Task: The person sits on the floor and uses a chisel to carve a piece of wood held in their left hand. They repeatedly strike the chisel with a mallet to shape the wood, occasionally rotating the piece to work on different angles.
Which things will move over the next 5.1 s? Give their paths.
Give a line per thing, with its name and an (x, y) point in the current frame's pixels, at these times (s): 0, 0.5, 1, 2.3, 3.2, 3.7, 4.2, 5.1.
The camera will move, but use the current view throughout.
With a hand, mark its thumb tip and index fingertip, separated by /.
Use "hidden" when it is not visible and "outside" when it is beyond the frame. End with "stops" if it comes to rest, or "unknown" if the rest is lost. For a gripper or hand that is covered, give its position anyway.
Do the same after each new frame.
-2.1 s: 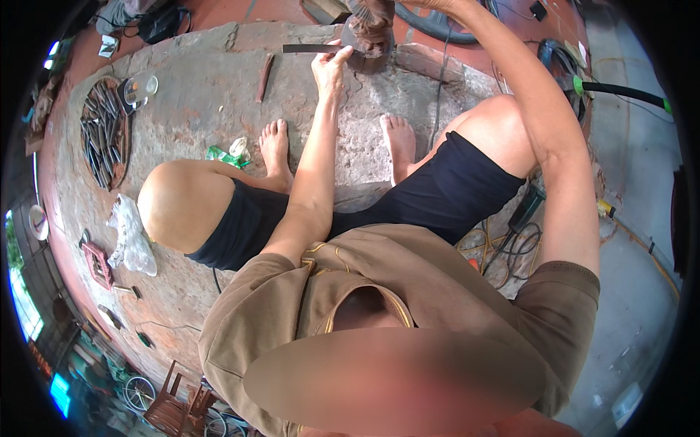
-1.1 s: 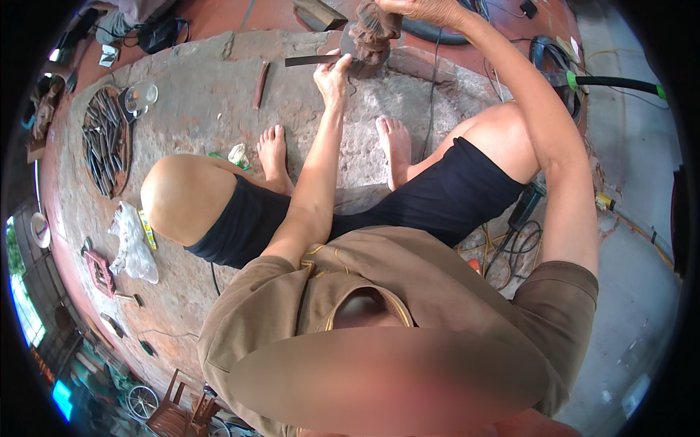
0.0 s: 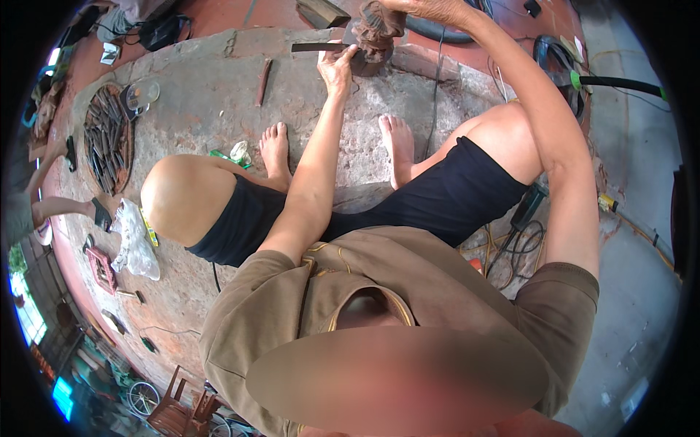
flat metal chisel blade: (318, 47) (314, 52) (315, 50) (271, 65) (288, 52) (300, 49) (310, 43) (309, 47)
carved wooden statue: (374, 34) (371, 34) (370, 32) (344, 29) (351, 28) stops
left hand: (355, 46)/(343, 41) (351, 50)/(339, 44) (353, 47)/(341, 42) (297, 50)/(295, 49) (320, 43)/(315, 45) (334, 43)/(328, 46) (345, 40)/(320, 31) (341, 41)/(322, 32)

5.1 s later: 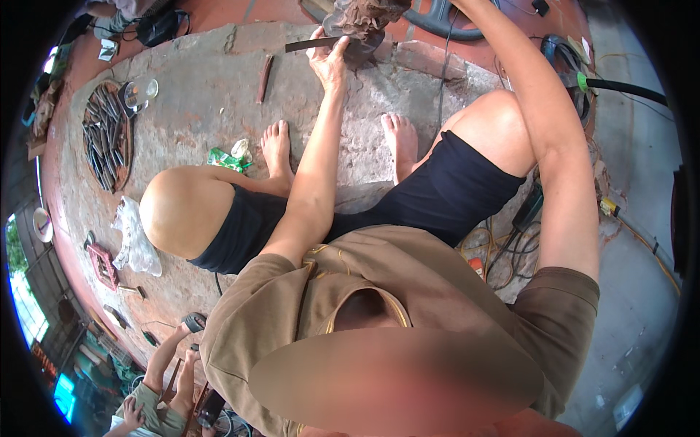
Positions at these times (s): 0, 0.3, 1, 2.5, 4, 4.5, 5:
flat metal chisel blade: (313, 44) (310, 40) (298, 49) (296, 40) (302, 32) stops
left hand: (346, 39)/(326, 28) (344, 33)/(326, 25) (329, 35)/(323, 40) (327, 31)/(323, 34) (336, 36)/(335, 31) (340, 36)/(336, 35) (339, 42)/(333, 39)

